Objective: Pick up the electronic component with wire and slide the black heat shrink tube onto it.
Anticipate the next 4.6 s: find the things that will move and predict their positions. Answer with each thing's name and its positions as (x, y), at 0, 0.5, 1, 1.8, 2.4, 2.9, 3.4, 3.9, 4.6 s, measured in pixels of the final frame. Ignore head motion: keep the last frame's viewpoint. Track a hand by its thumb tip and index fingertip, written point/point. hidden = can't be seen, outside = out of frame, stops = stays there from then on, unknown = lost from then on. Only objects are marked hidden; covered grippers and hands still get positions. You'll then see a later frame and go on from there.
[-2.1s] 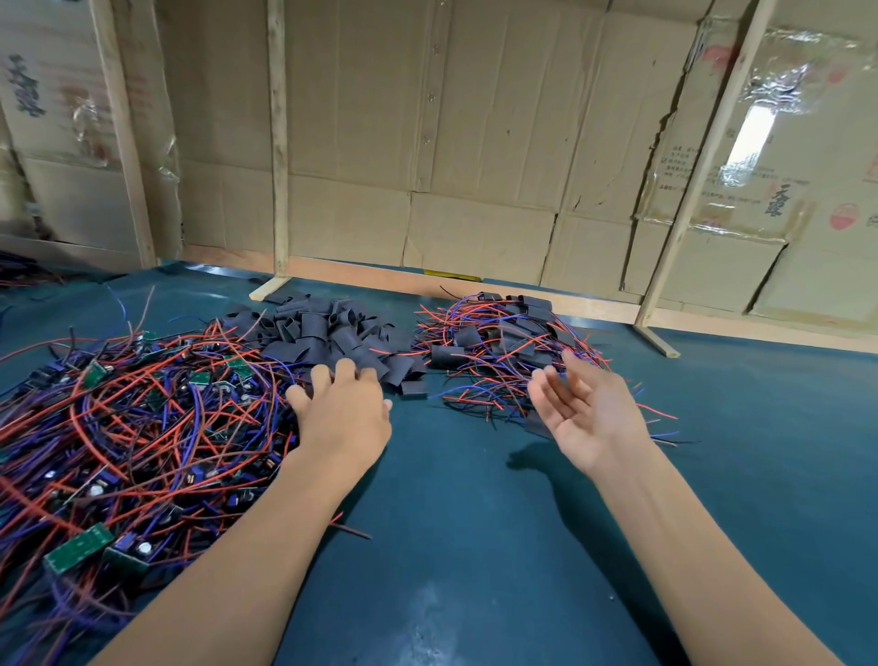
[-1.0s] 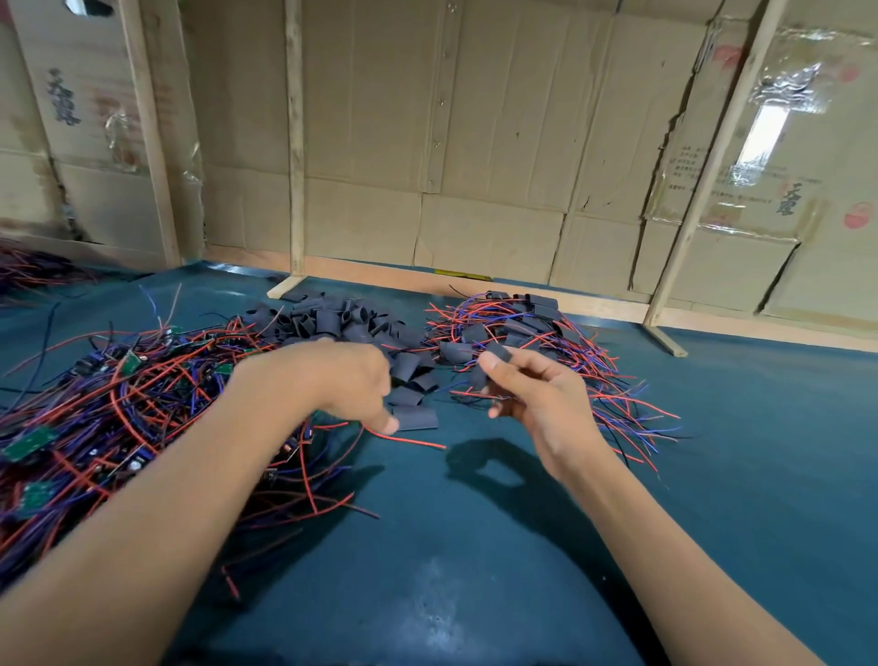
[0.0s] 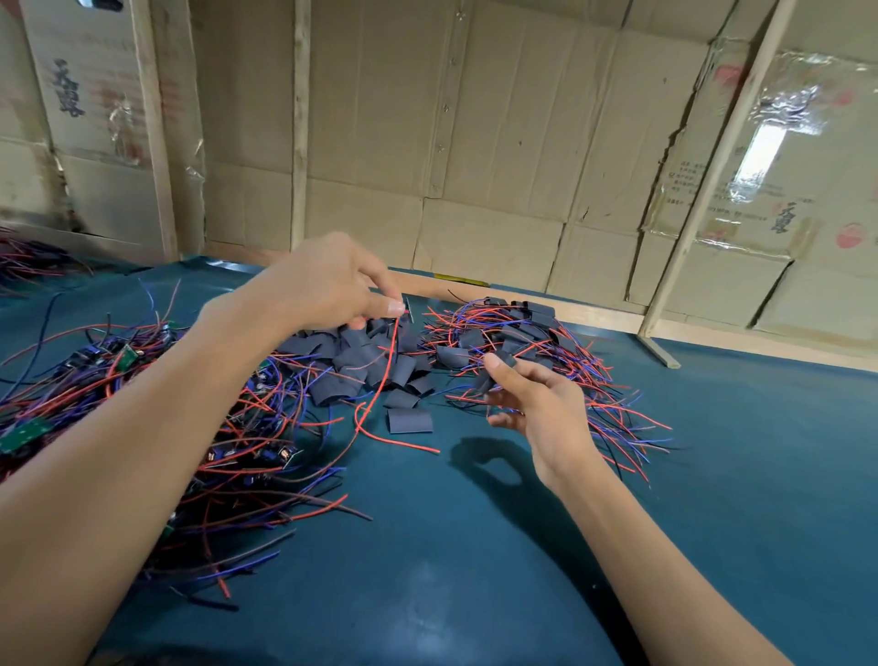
small green circuit board with wires: (403, 305) (382, 290) (415, 289) (416, 323) (465, 355) (476, 362) (481, 366) (477, 375) (382, 351)
black heat shrink tube: (502, 360) (490, 363) (513, 347) (532, 354) (517, 352) (512, 353) (512, 353) (505, 358) (488, 362)
left hand: (403, 309)/(397, 309) (374, 293)/(392, 273) (417, 305)/(424, 280) (413, 342)/(422, 314) (457, 352)/(469, 366) (473, 361)/(486, 382) (477, 362)/(490, 386) (480, 361)/(485, 386) (368, 313)/(395, 314)
right hand: (486, 360)/(499, 374) (473, 366)/(484, 379) (528, 338)/(522, 346) (541, 341)/(535, 354) (528, 345)/(524, 349) (518, 349)/(514, 348) (519, 353)/(513, 347) (511, 360)/(501, 352) (490, 370)/(492, 363)

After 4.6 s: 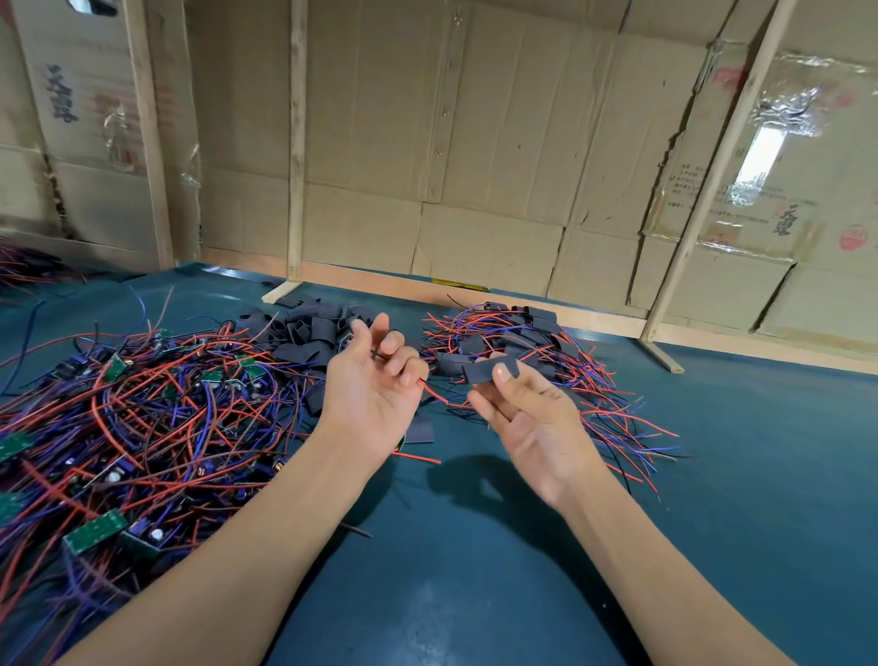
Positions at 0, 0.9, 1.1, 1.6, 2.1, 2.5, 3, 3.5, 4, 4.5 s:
small green circuit board with wires: (380, 358) (364, 357) (373, 358) (398, 341) hidden hidden hidden (479, 371) (492, 368) (488, 367)
black heat shrink tube: (490, 369) (462, 389) (460, 391) (474, 381) (500, 371) (513, 372) (534, 353) (523, 356) (525, 353) (523, 372)
left hand: (366, 319)/(393, 320) (342, 323)/(372, 313) (372, 327)/(381, 310) (447, 349)/(479, 337) (446, 365)/(476, 377) (456, 352)/(491, 401) (464, 351)/(453, 372) (482, 372)/(478, 371) (480, 371)/(498, 368) (475, 370)/(484, 368)
right hand: (492, 378)/(494, 370) (455, 414)/(458, 380) (454, 416)/(460, 381) (462, 399)/(477, 385) (496, 384)/(531, 391) (506, 381)/(540, 383) (530, 365)/(541, 355) (525, 362)/(530, 362) (520, 373)/(517, 366) (507, 380)/(509, 356)

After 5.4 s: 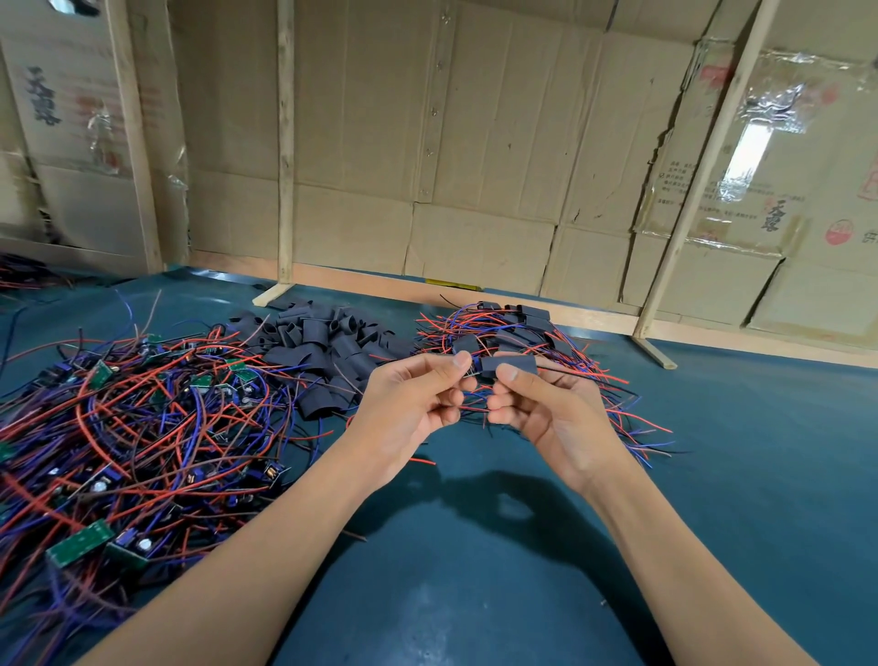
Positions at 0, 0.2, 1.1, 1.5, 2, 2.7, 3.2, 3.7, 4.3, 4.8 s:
small green circuit board with wires: (477, 365) (478, 365) (496, 379) hidden hidden hidden hidden hidden hidden hidden
black heat shrink tube: (509, 367) (509, 366) (509, 379) (520, 403) (523, 401) hidden hidden hidden hidden hidden
small green circuit board with wires: hidden hidden hidden hidden hidden hidden (457, 459) (464, 394) (404, 327) (386, 308)
black heat shrink tube: hidden hidden hidden hidden hidden (453, 385) (501, 392) (543, 383) (533, 397) (521, 407)
left hand: (472, 361)/(474, 374) (475, 363)/(474, 377) (461, 358)/(471, 380) (420, 411)/(383, 394) (452, 430)/(412, 392) (460, 410)/(472, 318) (436, 395)/(428, 340) (464, 409)/(457, 412) (421, 333)/(421, 313) (402, 317)/(398, 295)
right hand: (500, 380)/(493, 377) (501, 379)/(496, 376) (497, 393)/(486, 366) (539, 396)/(538, 392) (613, 395)/(645, 391) (476, 386)/(468, 384) (479, 378)/(480, 390) (539, 358)/(528, 363) (497, 395)/(508, 392) (476, 405)/(509, 423)

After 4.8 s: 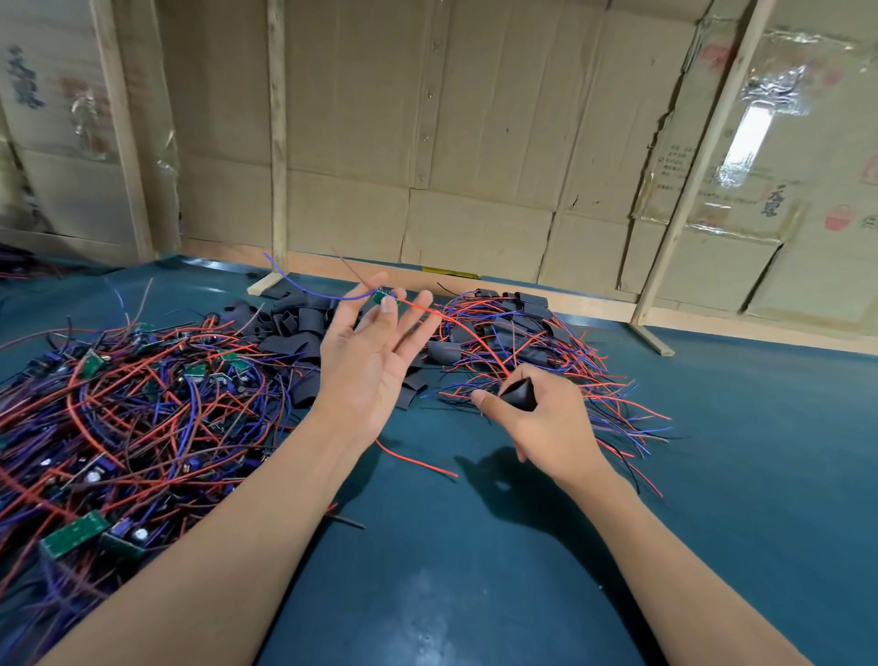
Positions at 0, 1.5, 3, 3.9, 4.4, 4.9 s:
small green circuit board with wires: (383, 295) (500, 377) (517, 392) hidden hidden hidden
left hand: (399, 305)/(395, 282) (502, 388)/(499, 373) (506, 400)/(518, 391) (383, 392)/(349, 373) (379, 392)/(402, 369) (216, 382)/(217, 368)
right hand: (475, 393)/(508, 410) (489, 390)/(510, 395) (503, 407)/(502, 397) (557, 428)/(563, 359) (436, 418)/(423, 392) (420, 394)/(400, 356)

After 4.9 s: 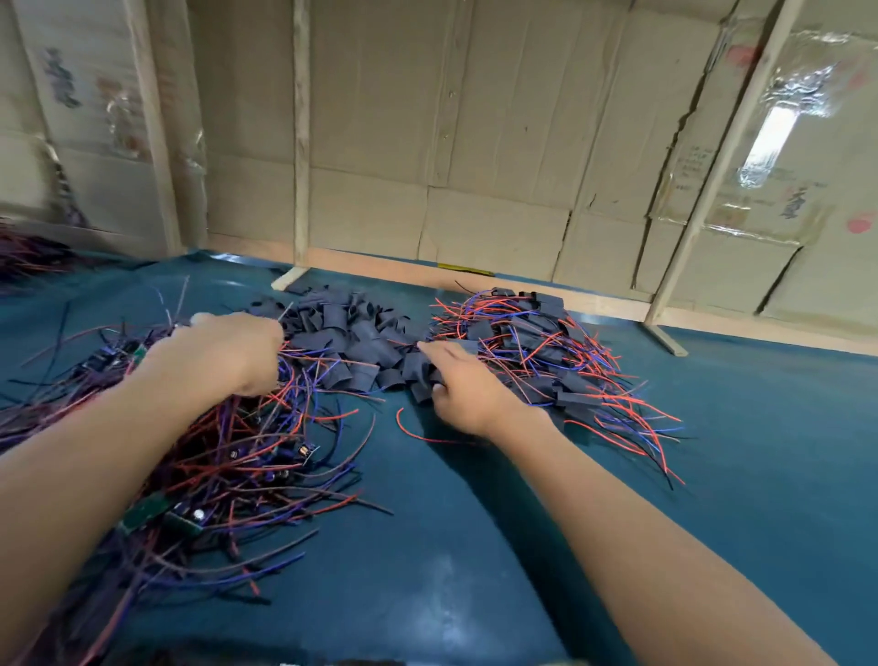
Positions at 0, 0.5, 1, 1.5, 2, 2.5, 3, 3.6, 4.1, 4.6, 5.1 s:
small green circuit board with wires: hidden hidden (322, 172) (407, 256) (433, 345) (445, 325) (456, 332) (463, 325) (386, 329) (341, 320) (337, 318)
black heat shrink tube: (429, 373) (420, 401) (434, 386) (470, 335) (487, 371) (511, 357) (504, 362) (503, 364) (471, 393) stops
left hand: (254, 376)/(254, 363) (251, 332)/(266, 333) (312, 189)/(323, 158) (415, 276)/(420, 259) (435, 329)/(447, 332) (446, 320)/(454, 317) (459, 323)/(476, 334) (473, 343)/(487, 329) (378, 327)/(434, 328) (335, 319)/(374, 331) (327, 317)/(370, 327)
right hand: (441, 390)/(421, 353) (444, 411)/(427, 384) (432, 400)/(437, 372) (467, 346)/(475, 322) (486, 383)/(493, 353) (506, 370)/(515, 345) (499, 371)/(507, 349) (496, 372)/(505, 344) (468, 405)/(466, 383) (468, 411)/(472, 369) (470, 403)/(481, 354)

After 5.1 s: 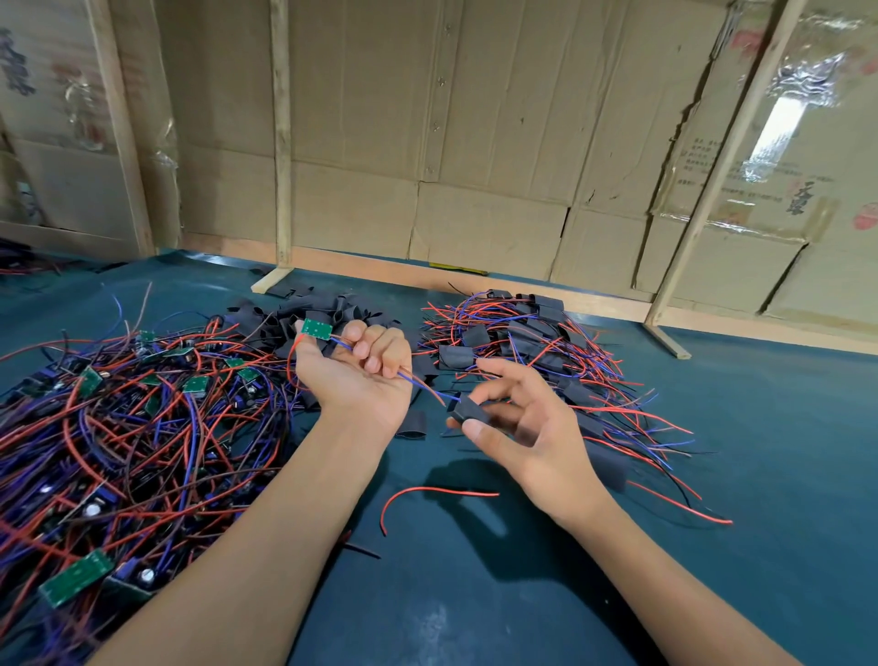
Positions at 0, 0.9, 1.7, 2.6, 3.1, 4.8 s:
small green circuit board with wires: (317, 330) (327, 324) (422, 353) (470, 367) (478, 379) hidden
black heat shrink tube: (469, 412) (469, 413) (473, 409) (485, 386) (486, 390) hidden
left hand: (306, 328)/(354, 340) (309, 318)/(364, 338) (412, 328)/(453, 339) (456, 330)/(470, 362) (500, 362)/(486, 364) (401, 369)/(378, 375)
right hand: (467, 425)/(479, 369) (466, 425)/(479, 365) (464, 421)/(470, 390) (476, 399)/(490, 368) (476, 402)/(483, 375) (415, 431)/(427, 419)

